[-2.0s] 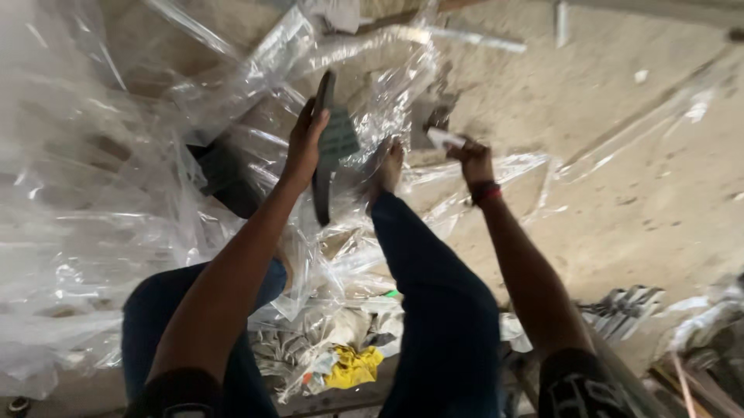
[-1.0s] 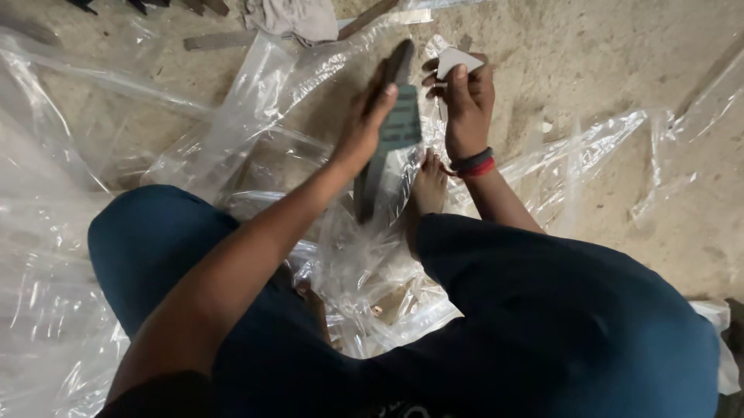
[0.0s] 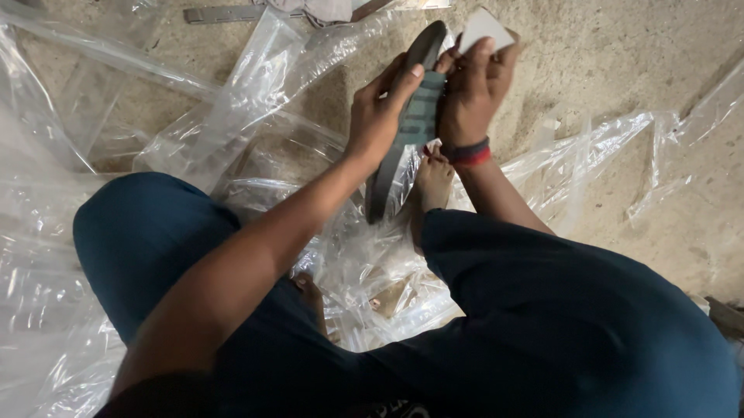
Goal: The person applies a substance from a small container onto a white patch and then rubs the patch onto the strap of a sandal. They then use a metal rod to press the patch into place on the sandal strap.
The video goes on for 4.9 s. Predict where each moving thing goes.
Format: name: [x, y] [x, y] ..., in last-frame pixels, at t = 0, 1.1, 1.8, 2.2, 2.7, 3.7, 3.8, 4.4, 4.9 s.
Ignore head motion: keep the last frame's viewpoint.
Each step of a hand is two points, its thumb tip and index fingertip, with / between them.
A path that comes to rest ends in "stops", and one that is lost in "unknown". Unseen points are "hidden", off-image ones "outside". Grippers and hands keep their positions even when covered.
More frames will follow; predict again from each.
dark green slide sandal: [409, 118] [400, 115] [400, 116] [401, 124] [393, 124] stops
small white angular patch: [484, 30] [450, 57] [440, 64] [437, 76] [436, 78] [425, 98] [421, 97] [408, 103] [418, 97]
left hand: [416, 69]/[408, 50] [405, 82]/[406, 70] [396, 93]/[396, 94] [403, 103]/[398, 108] [396, 98]/[381, 98] [396, 106]/[385, 98] [394, 106]/[384, 99] stops
right hand: [487, 47]/[478, 38] [457, 63]/[448, 70] [447, 69]/[439, 67] [444, 80]/[439, 78] [443, 82]/[433, 78] [428, 99]/[430, 100] [426, 98]/[427, 100] [426, 109]/[419, 99] [420, 100]/[422, 102]

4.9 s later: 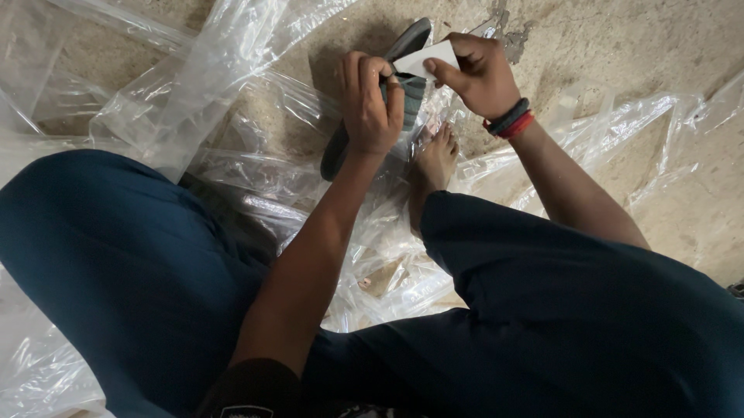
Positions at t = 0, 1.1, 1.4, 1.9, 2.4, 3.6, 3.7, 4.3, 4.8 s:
small white angular patch: [427, 60] [415, 52] [425, 43] [426, 54] [423, 54] [407, 40] [412, 34] [421, 57] [416, 57]
right hand: [429, 64]/[430, 67] [416, 54]/[424, 56] [427, 44]/[429, 52] [426, 55]/[431, 60] [422, 56]/[433, 60] [405, 46]/[417, 39] [410, 40]/[427, 40] [424, 59]/[427, 58] [414, 63]/[422, 57]

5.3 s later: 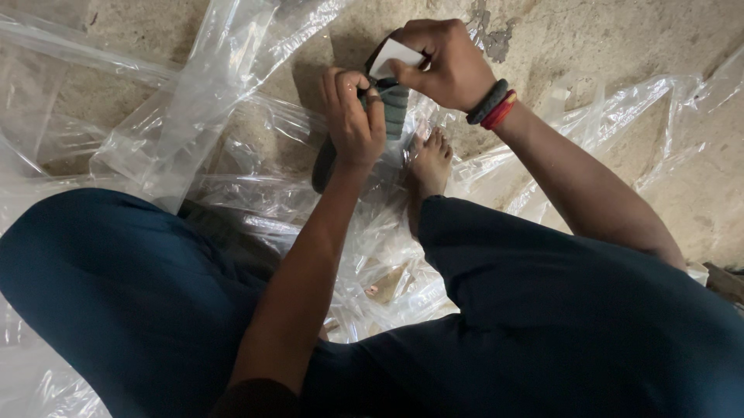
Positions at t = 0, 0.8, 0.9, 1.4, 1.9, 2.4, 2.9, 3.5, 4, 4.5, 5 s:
small white angular patch: [395, 58] [408, 54] [407, 56] [396, 71] [390, 69] [382, 71] [386, 70] [419, 56] [414, 61] [398, 73] [394, 59]
right hand: [391, 63]/[394, 56] [408, 59]/[413, 59] [408, 62]/[413, 58] [411, 73]/[404, 63] [409, 79]/[398, 73] [412, 76]/[390, 68] [423, 73]/[394, 70] [427, 60]/[416, 49] [414, 68]/[405, 52] [408, 76]/[394, 67] [403, 62]/[386, 43]

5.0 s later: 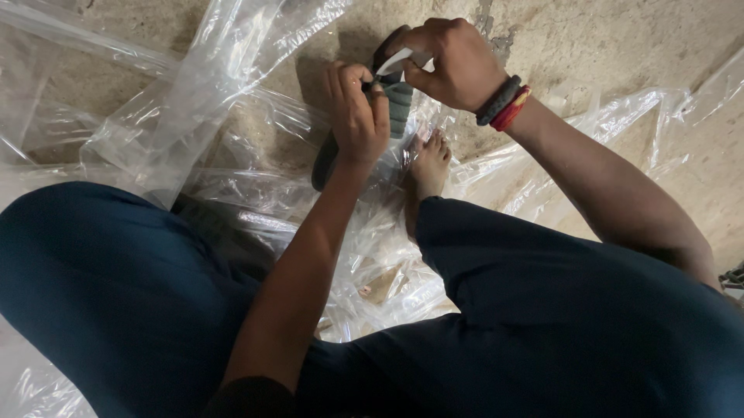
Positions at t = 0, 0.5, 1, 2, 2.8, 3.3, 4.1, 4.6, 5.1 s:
small white angular patch: [398, 60] [409, 57] [415, 62] [403, 67] [401, 58] [401, 65] [408, 65] [408, 62] [416, 53]
left hand: [378, 82]/[369, 71] [379, 82]/[368, 71] [376, 76]/[364, 65] [372, 77]/[359, 64] [380, 74]/[365, 58] [383, 81]/[369, 63] [396, 83]/[380, 65] [413, 88]/[393, 66] [420, 86]/[393, 62]
right hand: [406, 64]/[391, 44] [410, 63]/[404, 42] [417, 63]/[413, 56] [408, 68]/[402, 58] [404, 67]/[390, 44] [406, 72]/[394, 47] [409, 67]/[399, 50] [408, 60]/[393, 48] [412, 55]/[394, 40]

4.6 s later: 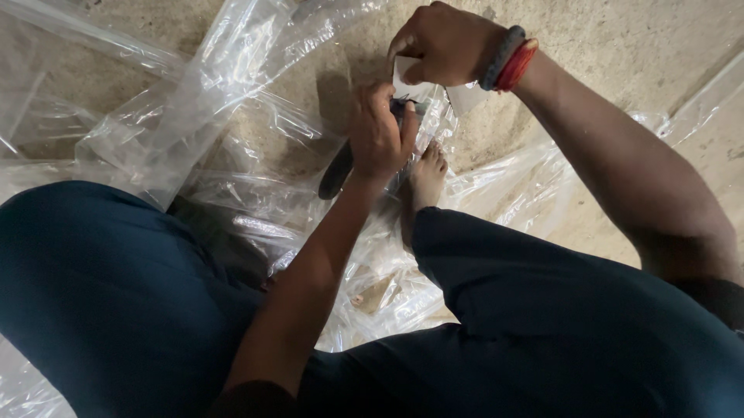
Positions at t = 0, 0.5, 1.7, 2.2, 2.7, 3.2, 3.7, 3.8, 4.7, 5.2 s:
small white angular patch: [409, 77] [417, 69] [429, 74] [432, 82] [431, 86] [462, 65] [447, 89] [446, 89] [468, 118] [471, 116]
left hand: [413, 102]/[395, 80] [420, 100]/[396, 76] [412, 99]/[392, 78] [407, 103]/[396, 84] [405, 104]/[387, 75] [405, 100]/[394, 75] [404, 106]/[397, 86] [403, 107]/[396, 90] [397, 108]/[395, 93] [397, 107]/[394, 96]
right hand: [409, 75]/[395, 63] [413, 71]/[396, 56] [433, 77]/[425, 62] [434, 86]/[429, 68] [432, 90]/[430, 74] [465, 69]/[457, 59] [452, 95]/[447, 93] [452, 95]/[446, 92] [473, 120]/[473, 119] [468, 124]/[487, 113]

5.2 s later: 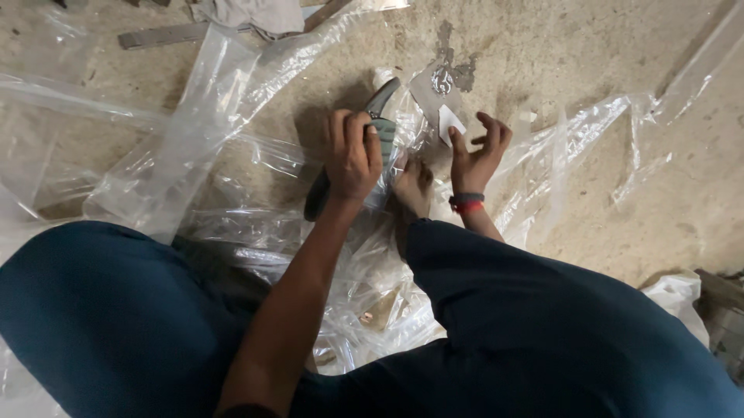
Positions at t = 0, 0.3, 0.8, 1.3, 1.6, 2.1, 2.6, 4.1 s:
dark green slide sandal: [374, 139] [373, 137] [371, 140] [366, 145] [368, 155] [356, 142] [312, 56] [242, 50]
left hand: [372, 127]/[368, 118] [372, 130]/[369, 116] [376, 135]/[358, 101] [377, 164]/[342, 102] [382, 187]/[348, 109] [317, 99]/[353, 90] [290, 68]/[239, 2] [290, 161]/[121, 63]
right hand: [449, 132]/[467, 120] [383, 134]/[390, 118] [382, 134]/[386, 118] [382, 135]/[388, 131] [382, 139]/[392, 132] [354, 137]/[361, 127] [339, 113]/[360, 76] [337, 109]/[335, 101]

